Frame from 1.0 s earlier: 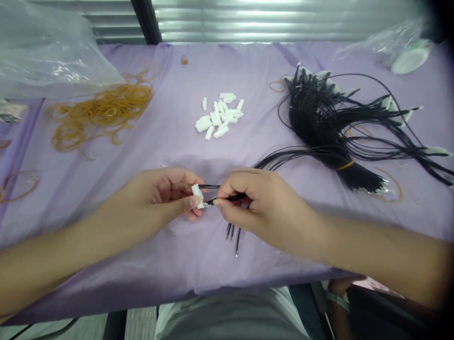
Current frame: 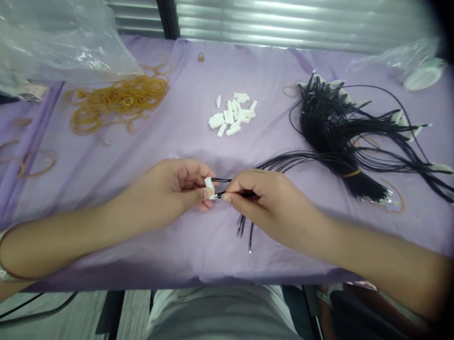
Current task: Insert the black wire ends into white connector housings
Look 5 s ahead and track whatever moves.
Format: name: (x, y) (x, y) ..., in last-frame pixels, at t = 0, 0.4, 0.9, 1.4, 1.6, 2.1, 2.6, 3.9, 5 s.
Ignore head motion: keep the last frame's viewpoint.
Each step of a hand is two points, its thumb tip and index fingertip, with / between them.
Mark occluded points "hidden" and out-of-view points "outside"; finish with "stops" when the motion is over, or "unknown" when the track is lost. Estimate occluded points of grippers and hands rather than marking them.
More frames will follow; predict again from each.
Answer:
white connector housing: (210, 187) (209, 187) (209, 188) (206, 183) (205, 183) (206, 183) (206, 182) (208, 182) (207, 175)
bunch of black wires: (277, 161) (279, 157) (281, 157) (289, 151) (290, 151) (284, 154) (287, 156) (278, 157) (289, 153)
left hand: (219, 197)/(217, 190) (219, 194)/(218, 190) (220, 194)/(217, 194) (214, 189)/(213, 185) (215, 191)/(213, 186) (213, 186)/(212, 177) (213, 187)/(212, 181) (213, 188)/(210, 177) (215, 183)/(211, 179)
right hand: (231, 197)/(232, 203) (234, 193)/(231, 198) (223, 193)/(221, 199) (236, 194)/(226, 186) (235, 194)/(228, 194) (235, 199)/(227, 194) (235, 191)/(230, 192) (226, 193)/(228, 201) (241, 194)/(239, 195)

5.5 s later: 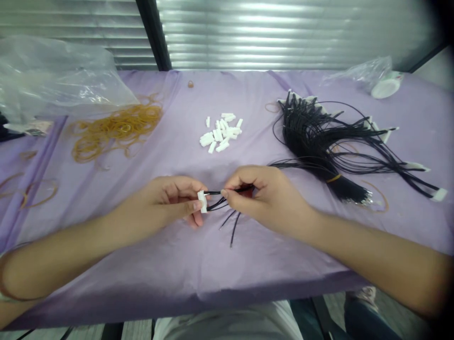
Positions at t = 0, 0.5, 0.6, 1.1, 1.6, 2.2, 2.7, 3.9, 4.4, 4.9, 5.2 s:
bunch of black wires: (279, 163) (279, 164) (279, 163) (273, 166) (277, 163) (274, 165) (274, 165) (269, 168) stops
left hand: (209, 204)/(211, 206) (210, 206)/(210, 209) (210, 206)/(210, 209) (207, 207)/(210, 211) (208, 207)/(208, 213) (207, 208)/(210, 212) (207, 209)/(211, 210) (201, 206)/(214, 217) (204, 208)/(215, 213) (203, 207)/(212, 215) (205, 205)/(207, 219)
right hand: (227, 195)/(225, 200) (229, 196)/(228, 202) (230, 196)/(228, 202) (228, 209)/(225, 213) (230, 196)/(230, 203) (230, 200)/(229, 205) (230, 200)/(225, 201) (230, 204)/(230, 208) (225, 202)/(222, 204) (224, 200)/(223, 199) (219, 202)/(221, 201)

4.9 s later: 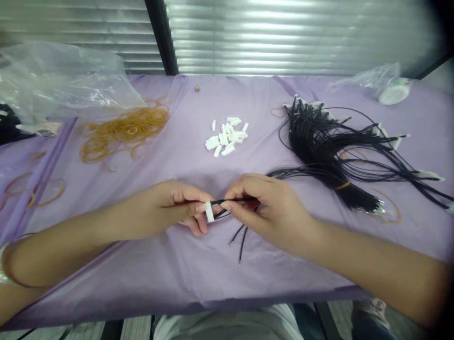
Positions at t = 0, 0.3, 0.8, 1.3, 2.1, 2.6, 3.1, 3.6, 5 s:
right hand: (230, 205)/(229, 204) (225, 207)/(226, 206) (224, 206)/(228, 202) (227, 211)/(227, 207) (227, 210)/(228, 209) (226, 208)/(227, 208) (225, 213)/(226, 208) (228, 206)/(226, 210) (224, 204)/(220, 212)

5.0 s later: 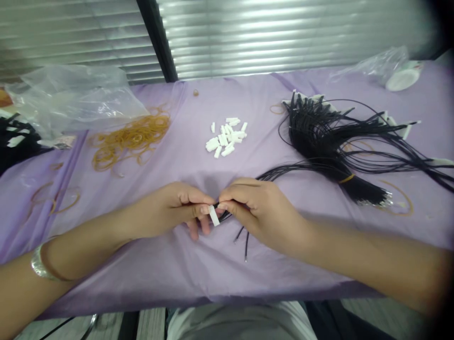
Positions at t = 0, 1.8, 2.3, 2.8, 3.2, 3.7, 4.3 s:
white connector housing: (214, 215) (243, 109) stops
bunch of black wires: (275, 172) (280, 140) stops
white connector housing: hidden hidden hidden (221, 137) (231, 157) (211, 181) (214, 183)
single black wire: hidden (225, 196) (235, 212) (226, 176) (243, 160) (234, 180) (233, 188)
single black wire: hidden (246, 230) (325, 172) (308, 166) (271, 143) (266, 193) (285, 202)
left hand: (214, 212)/(219, 223) (208, 161)/(206, 157) (218, 146)/(216, 139) (222, 147)/(219, 136) (233, 165)/(234, 151) (216, 189)/(216, 177) (217, 193)/(219, 178)
right hand: (224, 203)/(222, 211) (258, 188)/(251, 189) (245, 223)/(238, 207) (242, 176)/(223, 172) (257, 155)/(248, 159) (249, 179)/(243, 181) (244, 188)/(238, 188)

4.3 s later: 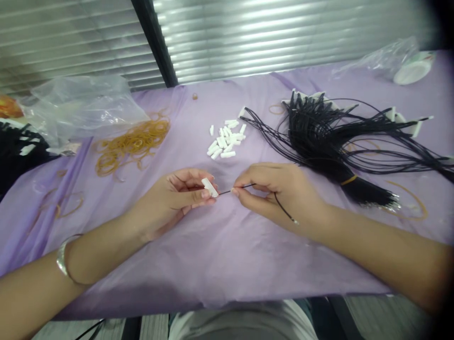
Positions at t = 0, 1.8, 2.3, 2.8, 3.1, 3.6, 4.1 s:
single black wire: (228, 192) (228, 152) (248, 114) (234, 153) (220, 192) (237, 160) (223, 178)
single black wire: (282, 206) (247, 122) (255, 123) (314, 160) (385, 204) (342, 195) (257, 296)
right hand: (239, 192)/(234, 191) (262, 171)/(249, 126) (356, 190)/(350, 184) (446, 181)/(450, 136) (186, 241)/(190, 153) (232, 192)/(222, 202) (216, 241)/(205, 230)

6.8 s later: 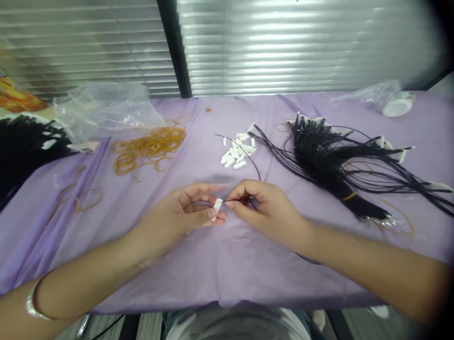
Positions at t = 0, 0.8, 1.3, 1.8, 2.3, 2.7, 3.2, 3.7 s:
white connector housing: (216, 208) (219, 212) (220, 218) (218, 214) (212, 204) (217, 205) (212, 203) (214, 206)
single black wire: (257, 170) (262, 175) (262, 177) (262, 173) (255, 165) (265, 179) (262, 160) (256, 171)
single black wire: (302, 257) (310, 267) (313, 277) (279, 255) (255, 190) (255, 190) (260, 219) (241, 226)
left hand: (221, 211)/(223, 192) (223, 216)/(224, 207) (224, 220)/(224, 210) (225, 215)/(223, 199) (214, 205)/(214, 199) (218, 206)/(219, 199) stops
right hand: (230, 204)/(229, 206) (233, 209)/(232, 211) (230, 210)/(229, 213) (232, 201)/(227, 201) (254, 229)/(239, 225) (304, 208)/(275, 215) (255, 201)/(244, 188) (242, 197)/(241, 193)

